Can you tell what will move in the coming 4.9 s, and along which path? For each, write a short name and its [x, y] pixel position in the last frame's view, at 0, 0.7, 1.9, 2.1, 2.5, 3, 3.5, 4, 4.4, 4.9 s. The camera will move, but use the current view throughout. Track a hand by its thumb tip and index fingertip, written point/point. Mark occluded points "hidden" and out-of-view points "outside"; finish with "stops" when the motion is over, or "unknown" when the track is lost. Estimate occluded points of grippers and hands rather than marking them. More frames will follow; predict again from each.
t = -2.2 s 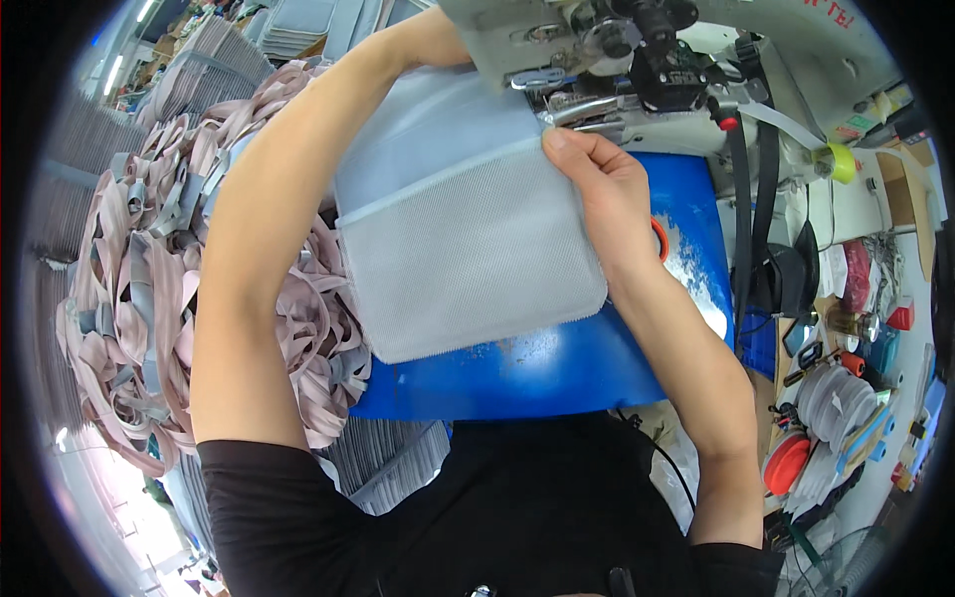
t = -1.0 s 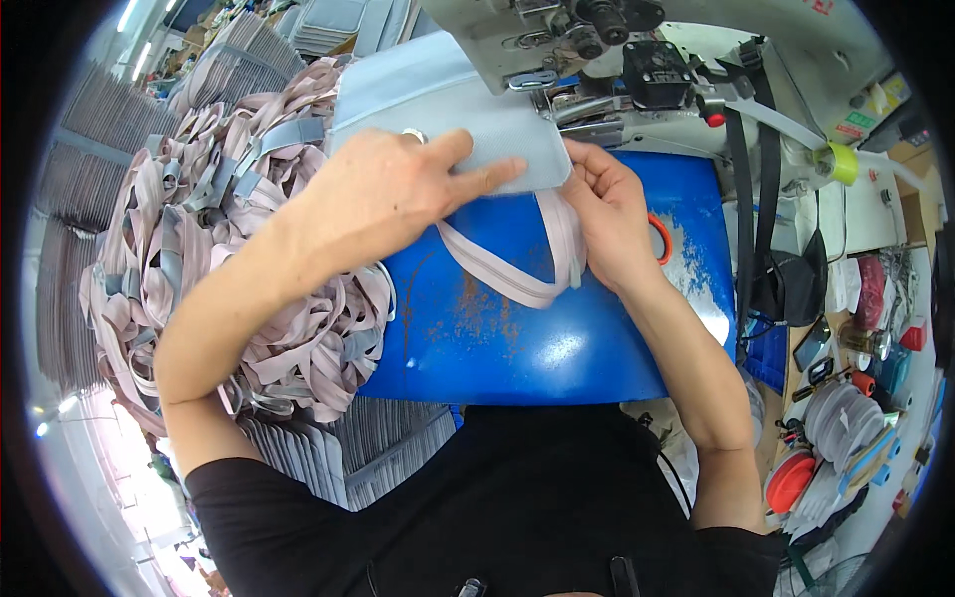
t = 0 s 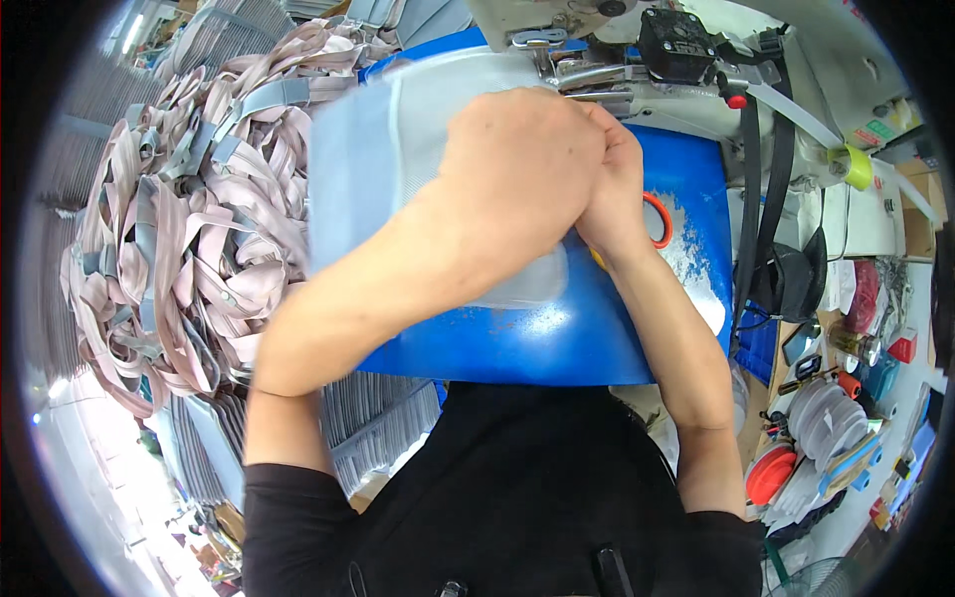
gray mesh-pocket pouch panel with pink back and zipper: [425, 172] [449, 147] [515, 251] [495, 192] [477, 188] [485, 106] [484, 104] [473, 192] [484, 170] [486, 158]
left hand: [547, 164]/[565, 119] [447, 221]/[540, 183] [563, 147]/[557, 111] [531, 286]/[553, 215] [477, 300]/[553, 261] [449, 163]/[543, 130] [468, 116]/[506, 80] [560, 154]/[564, 115] [499, 257]/[538, 191] [493, 225]/[530, 185]
right hand: [554, 118]/[541, 108] [568, 154]/[554, 125] [548, 136]/[540, 110] [555, 139]/[541, 115] [570, 173]/[555, 150] [560, 145]/[547, 120] [550, 118]/[543, 105] [552, 133]/[547, 110] [568, 253]/[568, 199] [564, 159]/[577, 113]

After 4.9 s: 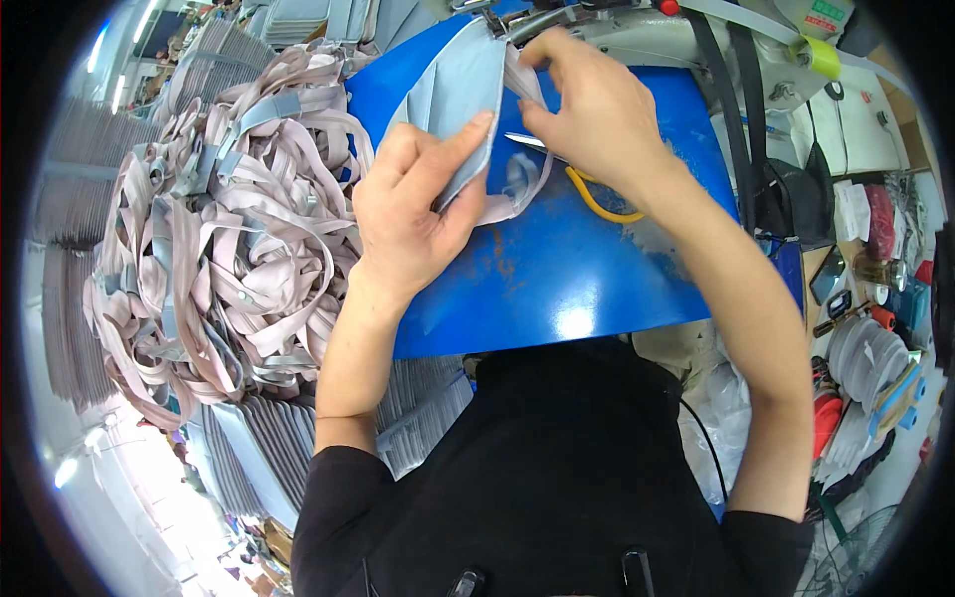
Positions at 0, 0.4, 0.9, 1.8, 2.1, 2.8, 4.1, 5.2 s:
gray mesh-pocket pouch panel with pink back and zipper: [457, 112] [453, 126] [416, 70] [416, 135] [421, 143] [456, 149] [480, 155] [493, 149]
left hand: [473, 168]/[492, 117] [518, 197]/[552, 154] [485, 101]/[522, 70] [435, 83]/[487, 52] [457, 86]/[485, 50] [504, 98]/[501, 71] [398, 166]/[369, 136] [485, 58]/[477, 68]
right hand: [534, 103]/[536, 61] [559, 165]/[547, 144] [520, 80]/[511, 75] [514, 81]/[515, 71] [514, 70]/[513, 70] [518, 67]/[515, 70] [527, 65]/[501, 67] [541, 89]/[524, 86]

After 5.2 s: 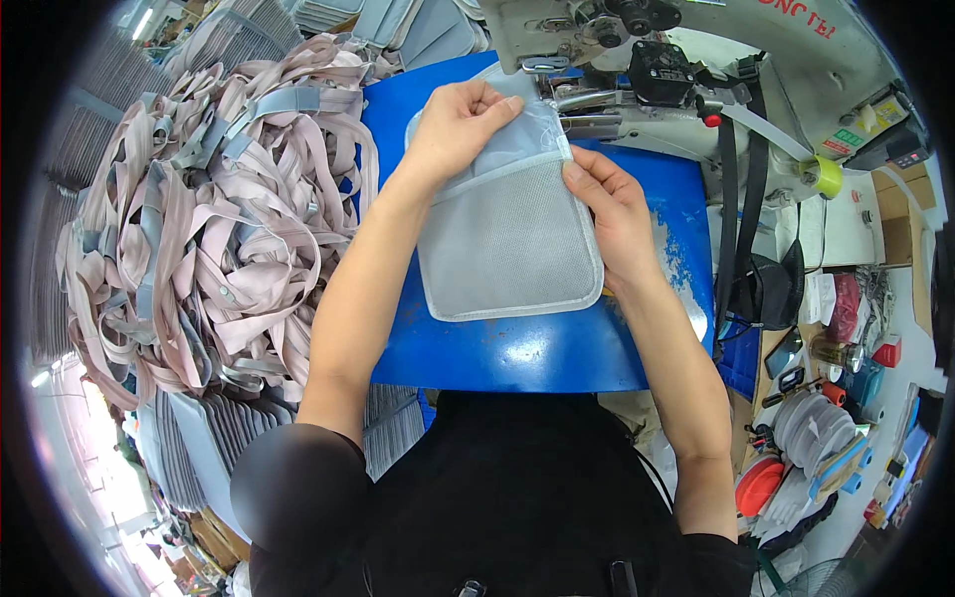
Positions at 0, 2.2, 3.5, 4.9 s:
gray mesh-pocket pouch panel with pink back and zipper: [504, 206] [459, 114] [448, 172] [455, 310]
scissors with red and yellow handles: [609, 291] [609, 291] [564, 224] [616, 276]
left hand: [517, 113]/[505, 119] [384, 116]/[389, 99] [403, 209]/[390, 188] [209, 398]/[205, 385]

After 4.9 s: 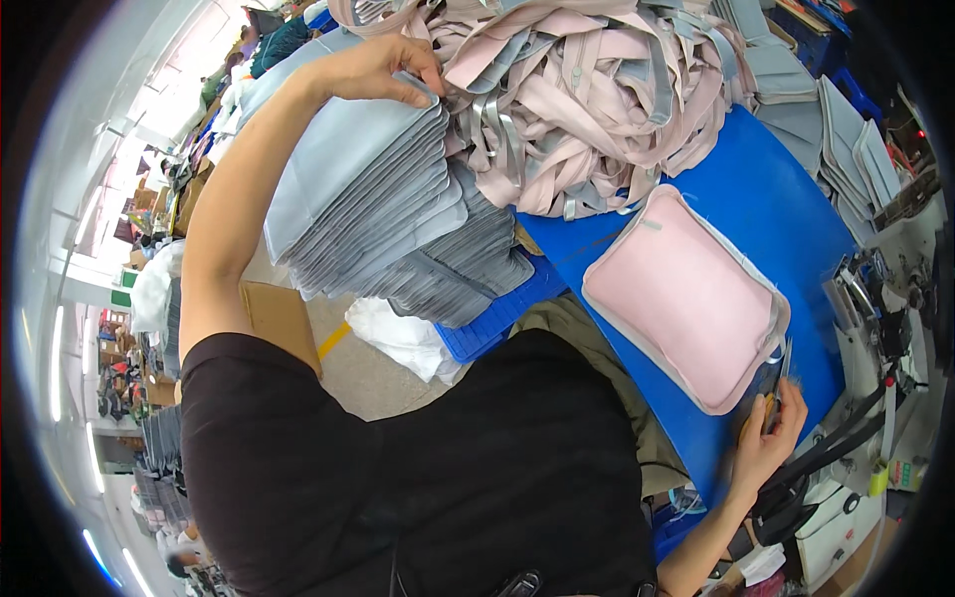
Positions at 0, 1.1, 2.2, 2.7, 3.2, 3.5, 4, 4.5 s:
gray mesh-pocket pouch panel with pink back and zipper: [683, 298] [683, 298] [689, 298] [713, 324] [739, 342] [747, 340] hidden hidden
scissors with red and yellow handles: [776, 396] [809, 406] stops
plain gray-blue fabric panel: [340, 164] [334, 142] [685, 302] [692, 351] [703, 379] [711, 377] [758, 279] [772, 263]
left hand: [427, 103]/[434, 93] [398, 29]/[393, 30] [685, 202]/[681, 198] [716, 262]/[716, 250] [726, 306]/[730, 292] [738, 301]/[743, 287] [833, 228]/[826, 208] [844, 229]/[847, 228]
right hand: [768, 401]/[785, 382] [599, 339]/[615, 305] [746, 271]/[748, 273] [760, 380]/[773, 388] [758, 418]/[778, 432] [764, 418]/[783, 437] [791, 340]/[785, 339] [823, 311]/[806, 306]

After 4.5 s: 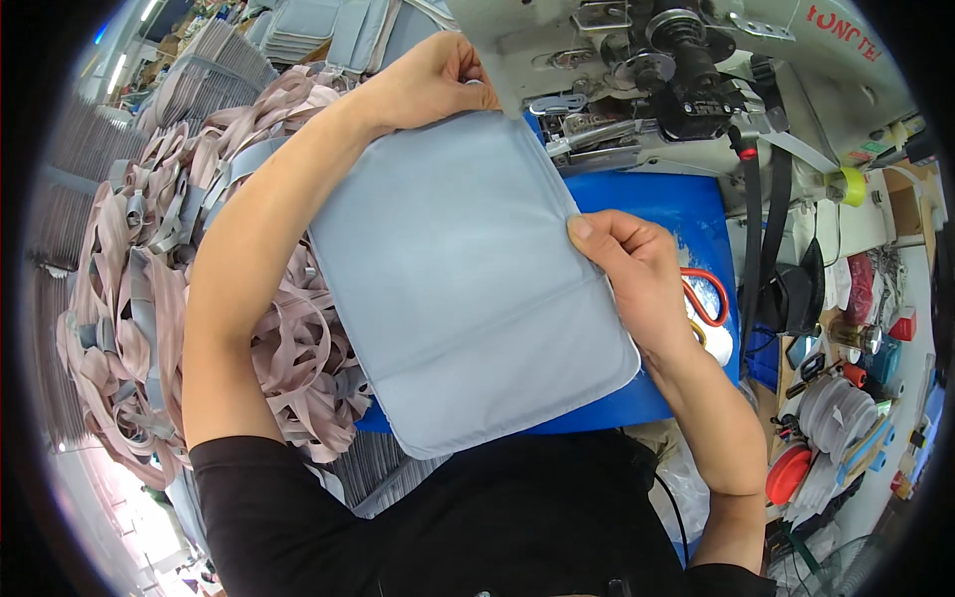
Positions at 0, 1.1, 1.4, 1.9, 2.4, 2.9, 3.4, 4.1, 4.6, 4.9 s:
gray mesh-pocket pouch panel with pink back and zipper: hidden hidden hidden hidden hidden [483, 208] [477, 216] [476, 260] [477, 247] [474, 251]
plain gray-blue fabric panel: [470, 284] [476, 212] [470, 202] [473, 198] [453, 156] [429, 110] [429, 135] [428, 150] [427, 155] [466, 149]
left hand: [507, 95]/[511, 84] [493, 65]/[477, 43] [541, 274]/[547, 246] [551, 264]/[565, 258] [564, 262]/[575, 244] [475, 137]/[490, 148] [490, 250]/[488, 231] [532, 250]/[541, 185] [480, 190]/[475, 154] [455, 223]/[510, 176]
right hand: [575, 220]/[558, 237] [567, 162]/[552, 170] [567, 158]/[554, 171] [574, 231]/[563, 233] [561, 166]/[553, 171] [563, 155]/[564, 163] [561, 152]/[555, 166] [544, 191]/[538, 175] [540, 187]/[540, 173] [547, 192]/[540, 166]

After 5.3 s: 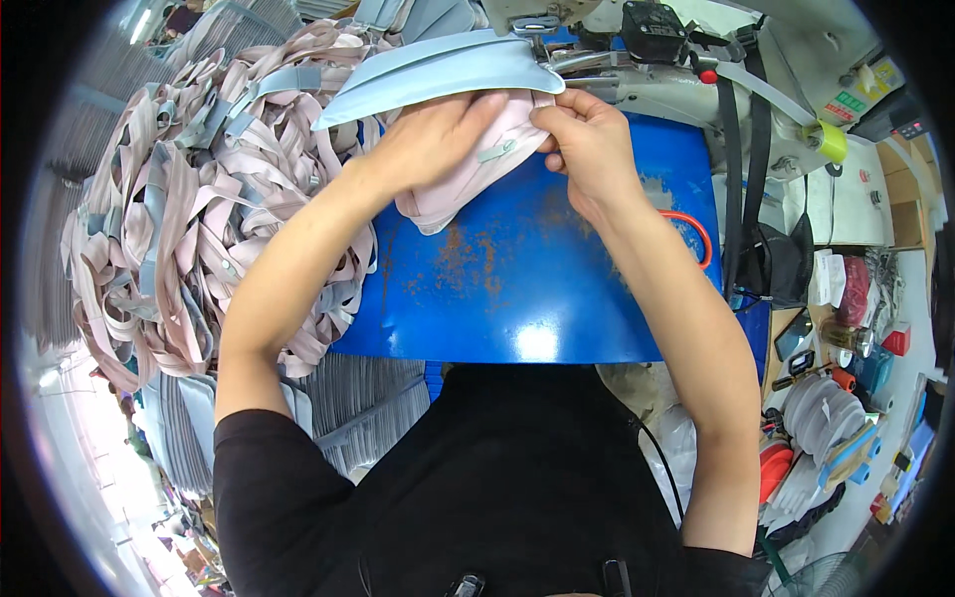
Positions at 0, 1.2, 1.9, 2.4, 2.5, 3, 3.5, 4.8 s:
gray mesh-pocket pouch panel with pink back and zipper: [477, 164] [491, 168] [542, 222] [549, 179] [562, 167] [526, 146] [494, 128] [466, 232]
plain gray-blue fabric panel: [440, 75] [401, 67] [443, 123] [462, 125] [464, 136] [443, 94] [438, 105] [432, 129]
left hand: [481, 126]/[486, 92] [463, 102]/[515, 73] [541, 138]/[546, 95] [512, 186]/[529, 173] [544, 194]/[559, 180] [534, 124]/[549, 106] [480, 165]/[503, 130] [506, 116]/[527, 86]
right hand: [534, 116]/[533, 101] [542, 98]/[539, 92] [546, 109]/[542, 97] [560, 186]/[561, 153] [561, 184]/[557, 164] [544, 104]/[538, 99] [530, 96]/[536, 95] [546, 94]/[541, 90]

